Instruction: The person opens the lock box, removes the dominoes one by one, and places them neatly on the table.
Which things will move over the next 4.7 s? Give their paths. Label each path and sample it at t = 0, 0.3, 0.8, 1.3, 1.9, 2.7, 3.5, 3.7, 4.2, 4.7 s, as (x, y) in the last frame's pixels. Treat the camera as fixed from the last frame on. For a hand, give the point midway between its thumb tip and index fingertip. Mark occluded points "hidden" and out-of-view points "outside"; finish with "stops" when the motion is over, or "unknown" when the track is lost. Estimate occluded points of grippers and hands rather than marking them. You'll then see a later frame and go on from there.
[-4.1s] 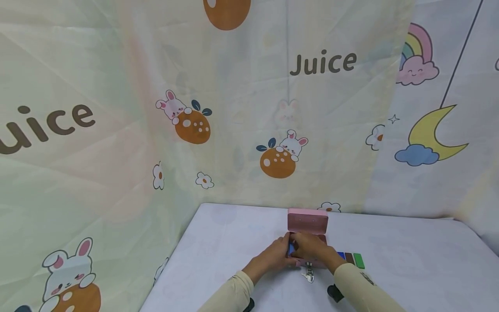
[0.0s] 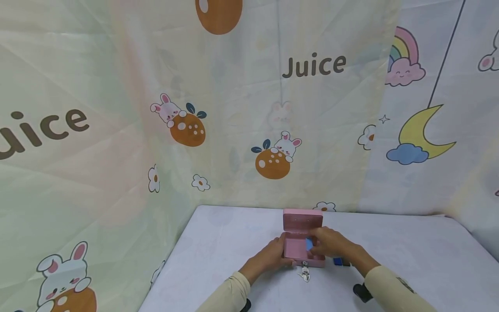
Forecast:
light blue domino: (309, 244) (312, 244) (316, 245) (320, 245) (330, 245) (341, 249) (354, 255) (355, 256) (362, 258) (363, 259)
right hand: (309, 249) (311, 249) (314, 250) (319, 249) (331, 250) (342, 253) (355, 258) (357, 259) (362, 262) (364, 263)

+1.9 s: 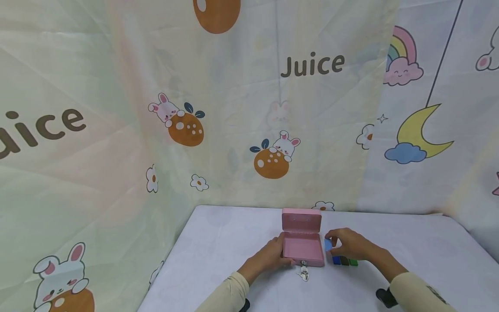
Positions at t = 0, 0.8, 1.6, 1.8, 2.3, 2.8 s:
light blue domino: (328, 244) (339, 248) (352, 254) (354, 255) (360, 257) (361, 258)
right hand: (330, 250) (340, 252) (354, 257) (355, 258) (361, 262) (362, 262)

